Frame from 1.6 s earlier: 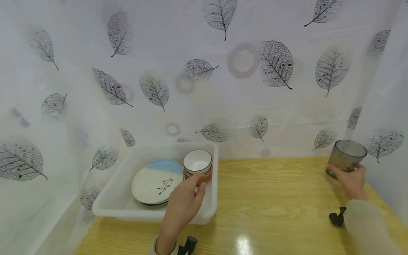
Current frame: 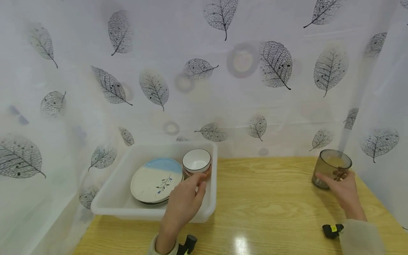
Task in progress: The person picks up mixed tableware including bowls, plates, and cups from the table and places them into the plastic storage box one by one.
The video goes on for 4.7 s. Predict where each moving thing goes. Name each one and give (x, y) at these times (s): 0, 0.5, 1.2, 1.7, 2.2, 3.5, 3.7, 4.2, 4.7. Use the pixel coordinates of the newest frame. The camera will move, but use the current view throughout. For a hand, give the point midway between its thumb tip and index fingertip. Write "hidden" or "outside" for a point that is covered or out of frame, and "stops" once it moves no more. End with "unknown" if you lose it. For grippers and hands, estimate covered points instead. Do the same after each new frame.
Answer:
smoky gray translucent cup: (331, 169) (329, 172) (325, 174) (320, 176) (317, 177) (306, 172) (302, 170) (291, 175) (283, 183)
left hand: (206, 181) (206, 181) (208, 181) (211, 181) (212, 175) (236, 180) (239, 181) (246, 185) (251, 190)
right hand: (327, 171) (326, 174) (324, 175) (318, 177) (315, 178) (303, 173) (298, 173) (286, 177) (276, 186)

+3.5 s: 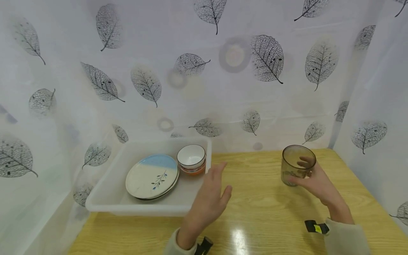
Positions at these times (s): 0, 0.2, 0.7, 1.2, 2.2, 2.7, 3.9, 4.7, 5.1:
smoky gray translucent cup: (298, 165) (293, 164) (282, 168) (274, 176) (257, 189) (253, 190) (249, 190) (233, 181) (219, 175)
left hand: (229, 175) (232, 176) (238, 179) (243, 183) (252, 191) (249, 193) (246, 191) (230, 184) (220, 178)
right hand: (294, 167) (289, 166) (277, 171) (268, 179) (254, 189) (249, 190) (245, 192) (240, 189) (236, 188)

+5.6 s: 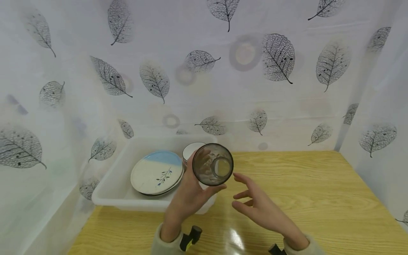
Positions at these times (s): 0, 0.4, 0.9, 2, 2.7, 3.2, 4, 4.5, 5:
smoky gray translucent cup: (214, 164) (202, 159) (192, 152) (193, 155) (194, 157) (196, 162) (199, 171) (198, 173) (196, 175)
left hand: (214, 168) (205, 162) (195, 156) (193, 156) (194, 158) (196, 161) (198, 167) (196, 169) (195, 170)
right hand: (232, 188) (222, 187) (212, 188) (211, 182) stops

